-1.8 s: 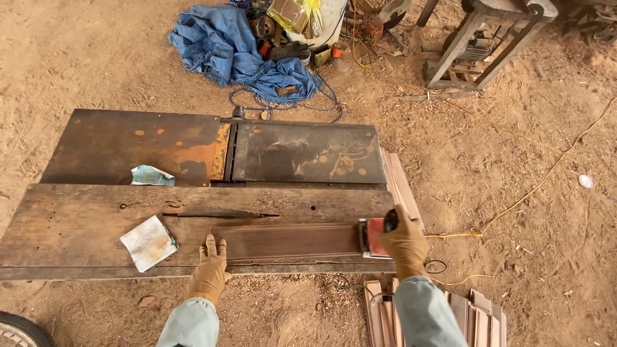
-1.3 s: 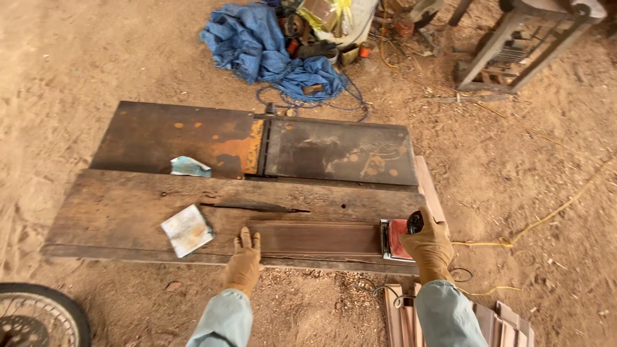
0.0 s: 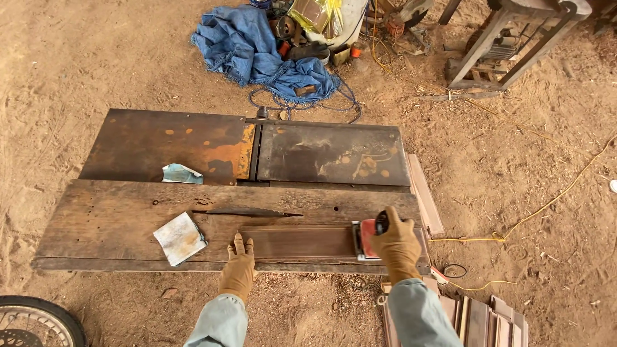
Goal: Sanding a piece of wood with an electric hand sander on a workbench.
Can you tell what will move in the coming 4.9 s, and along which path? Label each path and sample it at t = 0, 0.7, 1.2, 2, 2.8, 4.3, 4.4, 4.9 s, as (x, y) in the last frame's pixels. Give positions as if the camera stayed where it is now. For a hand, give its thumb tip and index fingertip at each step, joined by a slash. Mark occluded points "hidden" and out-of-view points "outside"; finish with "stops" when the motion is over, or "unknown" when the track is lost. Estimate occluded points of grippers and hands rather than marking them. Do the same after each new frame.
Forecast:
red and black electric hand sander: (371, 238) (388, 239) (294, 235) (361, 235) (389, 236) (390, 235) (404, 233) (405, 240)
reddish-brown wooden board: (326, 243) (325, 243) (325, 239) (327, 242) (329, 244) (328, 244) (326, 245) (339, 245)
left hand: (246, 264)/(249, 236) (244, 266)/(249, 243) (238, 258)/(245, 234) (236, 264)/(250, 248) (252, 264)/(252, 239) (251, 275)/(253, 260) (254, 274)/(251, 252) (239, 266)/(257, 248)
right hand: (369, 229)/(380, 212) (394, 235)/(405, 211) (287, 222)/(302, 209) (358, 223)/(372, 212) (396, 231)/(408, 208) (391, 231)/(401, 209) (409, 228)/(415, 211) (408, 237)/(420, 218)

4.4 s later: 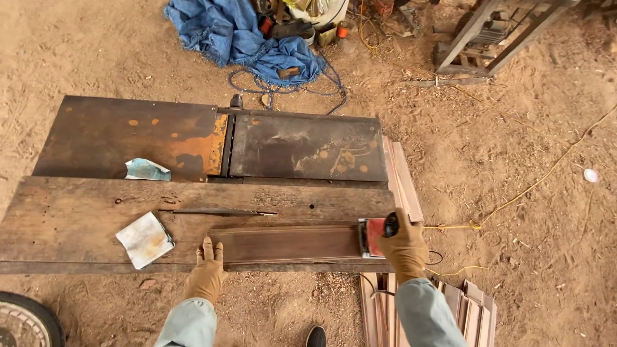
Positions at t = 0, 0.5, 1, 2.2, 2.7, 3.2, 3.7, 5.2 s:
red and black electric hand sander: (378, 236) (378, 243) (264, 248) (396, 242) (370, 243) (274, 246) (250, 248) (301, 247)
left hand: (224, 275)/(221, 252) (207, 267)/(228, 248) (217, 269)/(223, 242) (231, 272)/(223, 247) (212, 272)/(226, 257) (221, 268)/(229, 243) (213, 268)/(226, 241) (224, 263)/(230, 240)
right hand: (383, 231)/(389, 214) (381, 241)/(395, 221) (259, 229)/(277, 223) (398, 237)/(413, 218) (373, 241)/(387, 215) (266, 229)/(283, 216) (242, 233)/(258, 218) (296, 234)/(313, 217)

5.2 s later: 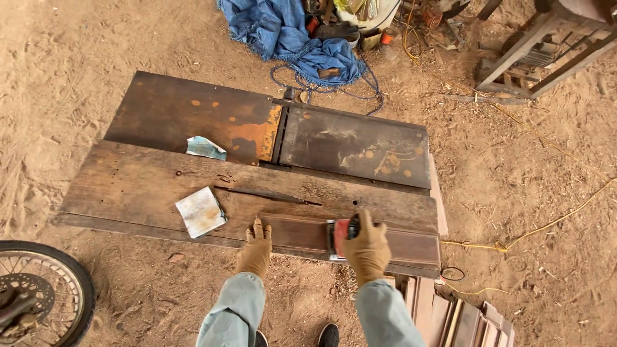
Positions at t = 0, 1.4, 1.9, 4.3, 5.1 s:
red and black electric hand sander: (344, 237) (439, 241) (376, 236) hidden (397, 224)
left hand: (262, 245)/(268, 224) (266, 255)/(264, 230) (267, 252)/(260, 225) (312, 249)/(296, 235) (280, 259)/(270, 222)
right hand: (341, 224)/(357, 210) (443, 235)/(458, 219) (374, 221)/(385, 216) unknown

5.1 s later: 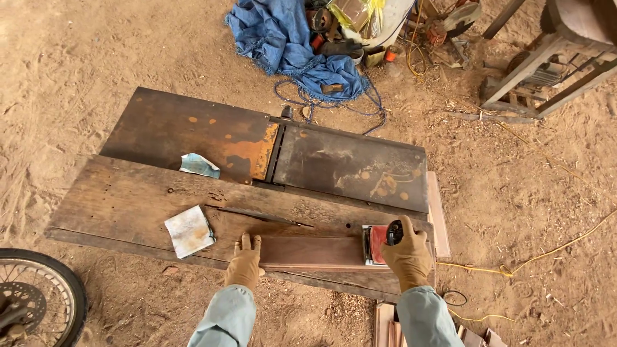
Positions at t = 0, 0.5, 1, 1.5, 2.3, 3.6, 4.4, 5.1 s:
red and black electric hand sander: (382, 243) (341, 245) (296, 247) (390, 243) (397, 245) (375, 244) (354, 241) (312, 246)
right hand: (382, 245)/(398, 217) (348, 245)/(357, 220) (291, 235)/(305, 225) (394, 240)/(405, 224) (398, 246)/(414, 220) (382, 244)/(392, 220) (357, 243)/(369, 215) (307, 234)/(326, 221)

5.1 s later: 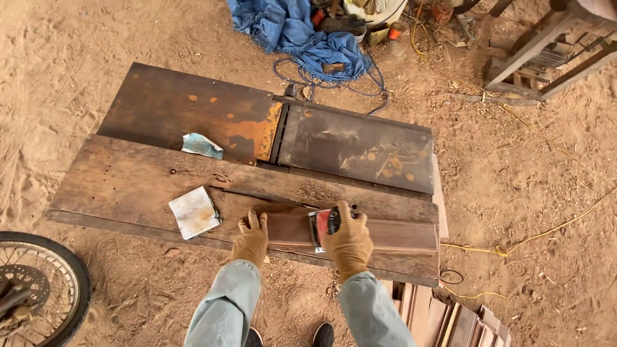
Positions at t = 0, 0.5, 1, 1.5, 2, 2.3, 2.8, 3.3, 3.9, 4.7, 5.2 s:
red and black electric hand sander: (326, 228) (423, 235) (403, 231) (335, 226) (283, 231) (260, 229) (246, 231) (238, 233) (338, 230) (410, 228) (339, 227)
reddish-brown wooden board: (345, 232) (344, 234) (344, 233) (335, 231) (335, 239) (335, 237) (333, 237) (331, 235) (330, 230) (341, 229) (340, 232)
left hand: (264, 254)/(262, 211) (270, 264)/(263, 214) (271, 262)/(263, 213) (265, 258)/(251, 212) (246, 246)/(236, 237) (242, 250)/(236, 241) (242, 242)/(236, 248) (240, 241)/(240, 243) (238, 241)/(236, 240) (293, 249)/(272, 207) (291, 253)/(271, 209)
right hand: (321, 217)/(339, 203) (427, 235)/(445, 212) (405, 233)/(425, 206) (337, 228)/(352, 200) (287, 231)/(300, 201) (255, 218)/(275, 201) (238, 221)/(263, 202) (233, 224)/(254, 207) (338, 223)/(362, 204) (418, 226)/(430, 205) (338, 214)/(351, 207)

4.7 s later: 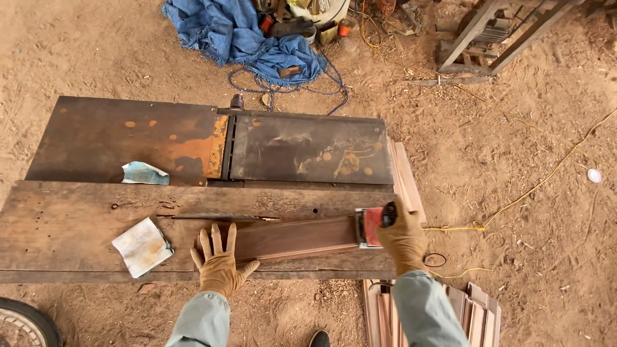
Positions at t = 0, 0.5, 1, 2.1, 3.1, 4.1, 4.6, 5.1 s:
red and black electric hand sander: (374, 226) (301, 235) (369, 229) (268, 236) (361, 228) (271, 235) (371, 227) (366, 229)
left hand: (261, 265)/(233, 225) (259, 269)/(232, 227) (260, 284)/(230, 227) stops
right hand: (381, 222)/(390, 199) (298, 222)/(311, 213) (376, 228)/(384, 206) (264, 228)/(276, 212) (365, 230)/(379, 204) (264, 223)/(281, 210) (376, 224)/(385, 203) (369, 230)/(383, 204)

